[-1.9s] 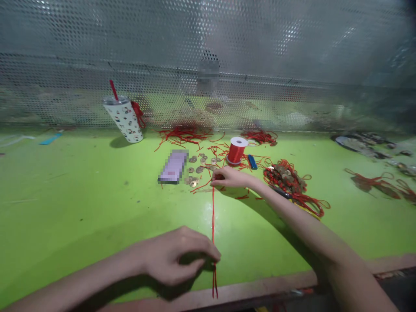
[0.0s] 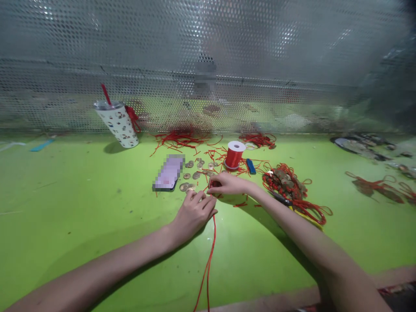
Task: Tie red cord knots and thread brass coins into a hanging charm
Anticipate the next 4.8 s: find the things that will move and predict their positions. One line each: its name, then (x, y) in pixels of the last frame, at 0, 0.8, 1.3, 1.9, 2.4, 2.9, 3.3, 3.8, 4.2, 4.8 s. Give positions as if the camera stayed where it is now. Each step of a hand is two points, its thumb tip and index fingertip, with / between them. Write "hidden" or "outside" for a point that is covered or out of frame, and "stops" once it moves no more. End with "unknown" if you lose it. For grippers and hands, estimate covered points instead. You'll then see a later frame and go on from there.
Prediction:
spool of red cord: (235, 155) (235, 155) (235, 155) (235, 155) (235, 155) (233, 155) (238, 151) (248, 147) (244, 151) (232, 166)
long red cord strand: hidden hidden hidden (211, 179) (219, 176) (217, 173) (211, 168) (202, 199) (209, 243) (224, 233)
left hand: (216, 207)/(215, 202) (216, 208)/(215, 202) (216, 208)/(214, 201) (217, 210)/(216, 197) (220, 180)/(220, 179) (219, 176)/(216, 181) (201, 171)/(200, 175) (180, 226)/(182, 232) (184, 232)/(188, 223) (215, 186)/(217, 197)
right hand: (208, 192)/(213, 191) (213, 180)/(212, 181) (214, 174)/(217, 177) (218, 178)/(218, 178) (220, 173)/(221, 173) (229, 155)/(234, 147) (239, 153)/(243, 148) (254, 137)/(251, 136) (252, 141)/(247, 140) (236, 158)/(239, 161)

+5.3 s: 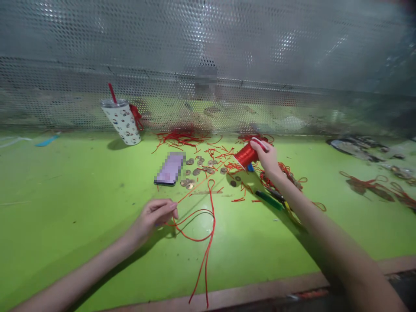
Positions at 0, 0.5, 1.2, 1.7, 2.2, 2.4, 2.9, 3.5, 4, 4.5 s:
spool of red cord: (248, 154) (238, 156) (233, 157) stops
long red cord strand: (196, 212) (197, 217) (193, 233) (193, 226) (194, 229) (194, 218) (189, 237) (193, 241) (184, 270) (181, 268)
left hand: (177, 203)/(173, 219) (186, 276)/(188, 277) (197, 279)/(202, 275) unknown
right hand: (252, 141)/(252, 145) (233, 150)/(238, 151) (182, 207)/(190, 201) (205, 173)/(207, 177) (226, 190)/(230, 196) (219, 213)/(225, 222) (218, 188)/(217, 193) (213, 169)/(217, 176) (218, 173)/(220, 179) (226, 169)/(226, 173)

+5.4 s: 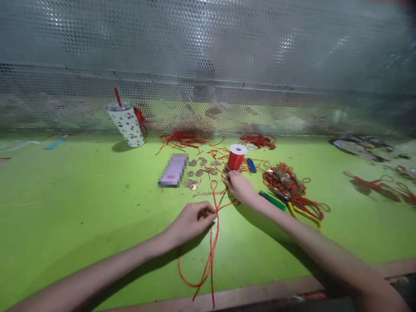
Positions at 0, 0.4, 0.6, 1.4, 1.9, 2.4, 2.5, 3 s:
long red cord strand: (184, 279) (184, 285) (185, 285) (175, 290) (169, 297) (169, 299) (170, 300) (214, 246)
left hand: (218, 216)/(216, 219) (215, 214)/(212, 215) (218, 197)/(216, 189) (225, 185)/(225, 193) (222, 190)/(220, 200) (225, 191)/(223, 198) (223, 193)/(221, 200) (211, 271)/(211, 283)
right hand: (225, 180)/(226, 182) (223, 169)/(223, 171) (221, 170)/(221, 169) (221, 172)/(220, 166) (224, 170)/(225, 164) (216, 185)/(220, 196) (216, 183)/(218, 191) (219, 175)/(221, 180)

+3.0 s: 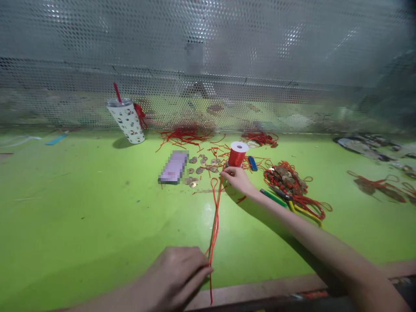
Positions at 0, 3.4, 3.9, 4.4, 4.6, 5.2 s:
long red cord strand: (213, 243) (222, 242) stops
yellow-handled scissors: (296, 205) hidden (245, 182) (240, 181) stops
left hand: (209, 268)/(209, 280) (221, 180)/(219, 186) stops

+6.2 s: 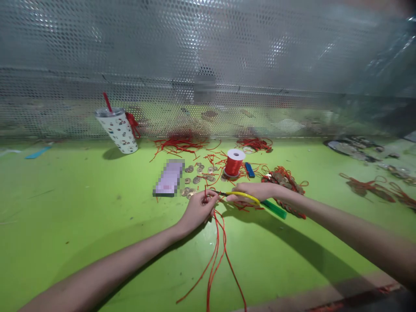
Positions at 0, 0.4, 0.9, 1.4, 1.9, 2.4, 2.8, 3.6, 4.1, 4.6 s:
spool of red cord: (234, 163) (234, 163) (234, 163) (238, 160) (243, 152) (236, 152) stops
yellow-handled scissors: (235, 198) (280, 209) (292, 220) stops
left hand: (222, 196)/(220, 201) (223, 197)/(221, 201) (225, 202)/(222, 207) stops
right hand: (227, 201)/(245, 202) (276, 210)/(284, 213) (261, 188)/(264, 181) (230, 166)/(234, 155) (234, 157)/(240, 145) (234, 161)/(242, 149) (212, 174)/(214, 173) (231, 162)/(229, 164) (201, 175)/(205, 175) (217, 163)/(216, 164)

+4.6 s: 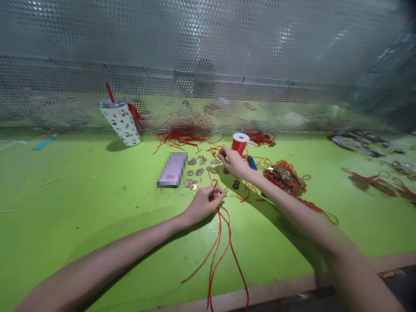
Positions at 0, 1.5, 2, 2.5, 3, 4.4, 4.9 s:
folded red cord: (218, 241) (221, 239) (224, 243) (223, 239) (224, 242) (227, 238) (226, 236)
long red cord strand: (231, 248) hidden (165, 246) (162, 217) (163, 252) (163, 212) (165, 210)
right hand: (219, 156)/(218, 157) (215, 248)/(215, 260) (220, 207)/(221, 217) (221, 204)/(223, 209) (225, 227)/(221, 221) (224, 214)/(226, 220) (224, 210)/(225, 214)

